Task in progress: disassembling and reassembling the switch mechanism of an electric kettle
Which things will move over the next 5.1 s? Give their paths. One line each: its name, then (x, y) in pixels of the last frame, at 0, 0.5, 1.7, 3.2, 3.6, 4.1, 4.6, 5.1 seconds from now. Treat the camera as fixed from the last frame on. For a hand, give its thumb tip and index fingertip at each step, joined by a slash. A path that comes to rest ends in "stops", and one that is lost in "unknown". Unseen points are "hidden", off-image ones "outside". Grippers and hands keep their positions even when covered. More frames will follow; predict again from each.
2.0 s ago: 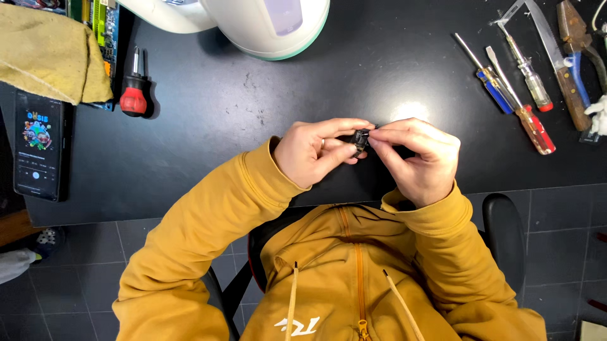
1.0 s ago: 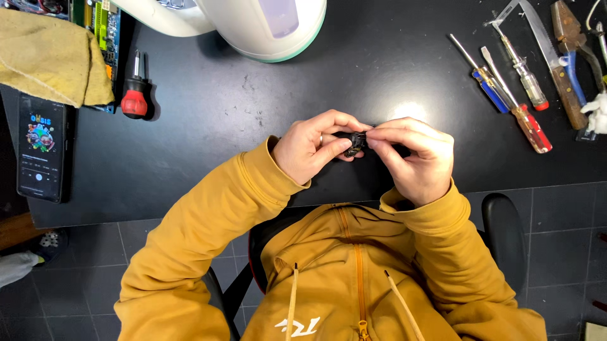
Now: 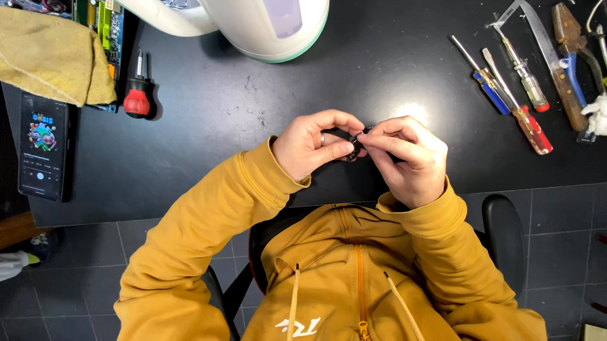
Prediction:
black switch body with metal contacts: (354, 148) (353, 148) (346, 132) (354, 137) (353, 139) (350, 139) (349, 141) (348, 144)
black plastic switch rocker: (367, 130) (367, 130) (377, 129) (362, 142) (360, 142) (355, 143) stops
left hand: (353, 144)/(360, 127) (353, 148)/(360, 124) (346, 131)/(348, 103) (352, 144)/(354, 117) (349, 141)/(352, 114) (348, 139)/(352, 120) (348, 140)/(352, 122) (348, 141)/(354, 125)
right hand: (368, 136)/(362, 139) (369, 140)/(361, 139) (373, 136)/(383, 125) (358, 149)/(364, 140) (359, 147)/(360, 142) (355, 147)/(356, 144) (354, 151)/(353, 145) (354, 152)/(355, 146)

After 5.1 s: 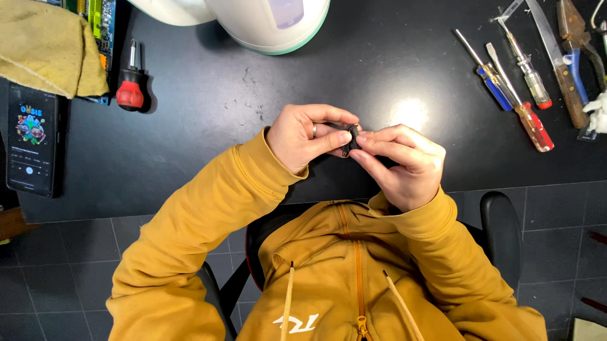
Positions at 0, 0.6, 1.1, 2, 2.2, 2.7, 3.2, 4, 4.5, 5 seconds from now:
left hand: (350, 135)/(356, 120) (349, 132)/(355, 118) (349, 139)/(357, 117) (357, 157)/(364, 114) (357, 157)/(364, 114) (357, 155)/(363, 116) (355, 155)/(358, 111) (356, 146)/(357, 114) stops

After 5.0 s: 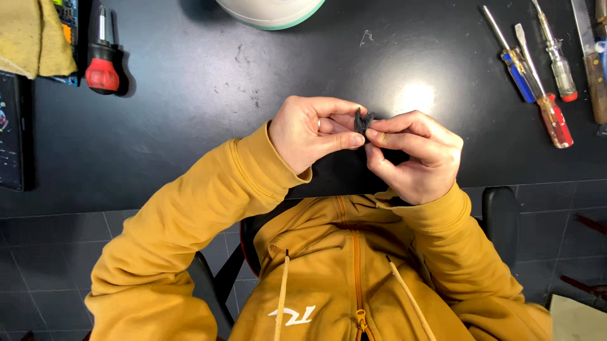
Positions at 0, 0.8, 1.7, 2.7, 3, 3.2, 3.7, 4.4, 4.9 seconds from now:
black switch body with metal contacts: (361, 124) (361, 121) (344, 113) (341, 121) (341, 121) (341, 121) (341, 121) hidden hidden
black plastic switch rocker: (367, 122) (367, 128) (406, 117) (404, 110) (404, 110) (404, 110) (404, 110) (407, 114) (409, 118)
small black plastic switch lever: hidden hidden (396, 147) (394, 138) (398, 137) (399, 136) (416, 130) (443, 126) (442, 120)
left hand: (363, 141)/(363, 110) (361, 136)/(371, 98) (349, 122)/(358, 98) (337, 102)/(337, 81) outside outside outside (409, 116)/(437, 99) (405, 137)/(407, 117)
right hand: (368, 137)/(370, 139) (370, 137)/(372, 132) (411, 122)/(419, 114) (388, 143)/(397, 130) (392, 142)/(401, 129) (395, 139)/(402, 126) (413, 133)/(423, 124) (439, 132)/(459, 113) (441, 127)/(452, 122)

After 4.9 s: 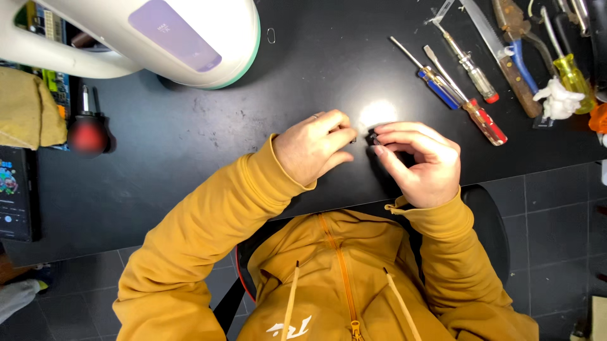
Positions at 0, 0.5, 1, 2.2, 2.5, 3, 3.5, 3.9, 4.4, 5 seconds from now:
small black plastic switch lever: (373, 138) (369, 134) (370, 144) (367, 147) (375, 150) (368, 145) stops
left hand: (354, 156)/(351, 138) (353, 148)/(358, 136) (356, 147)/(363, 136) (356, 153)/(360, 137) (353, 146)/(364, 130) (346, 133)/(361, 123) (345, 137)/(353, 126) (344, 135)/(356, 121) (347, 143)/(358, 125) (351, 147)/(362, 128)

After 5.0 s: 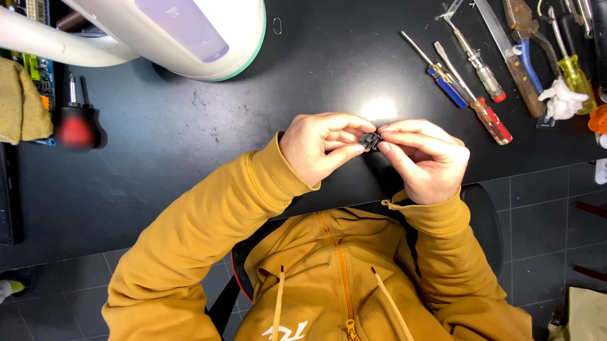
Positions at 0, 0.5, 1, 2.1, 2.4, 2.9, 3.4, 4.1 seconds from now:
right hand: (378, 142)/(383, 137) (382, 142)/(390, 136) (379, 144)/(384, 132) (371, 149)/(377, 132) (376, 151)/(393, 134) (372, 156)/(388, 137) (369, 158)/(385, 142) (374, 143)/(381, 143)

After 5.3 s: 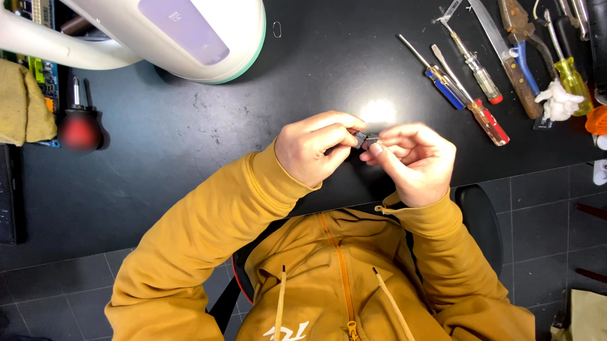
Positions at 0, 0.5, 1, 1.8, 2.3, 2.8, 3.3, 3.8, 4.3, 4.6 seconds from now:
black plastic switch rocker: (359, 138) (359, 139) (357, 142) (321, 137) stops
small black plastic switch lever: (370, 142) (366, 142) (369, 139) (356, 139) (356, 137) (355, 138) (359, 138) (363, 141) (361, 135) (361, 133)
left hand: (355, 134)/(353, 145) (355, 134)/(355, 146) (357, 146)/(362, 138) (327, 140)/(326, 137) (327, 141)/(330, 135) (326, 143)/(336, 119) stops
right hand: (373, 147)/(380, 135) (363, 154)/(375, 132) (364, 150)/(378, 131) (356, 142)/(359, 132) (356, 143)/(359, 127) (353, 141)/(356, 128) (356, 141)/(360, 132) (359, 141)/(364, 132) (360, 140)/(372, 141) (365, 134)/(366, 123)

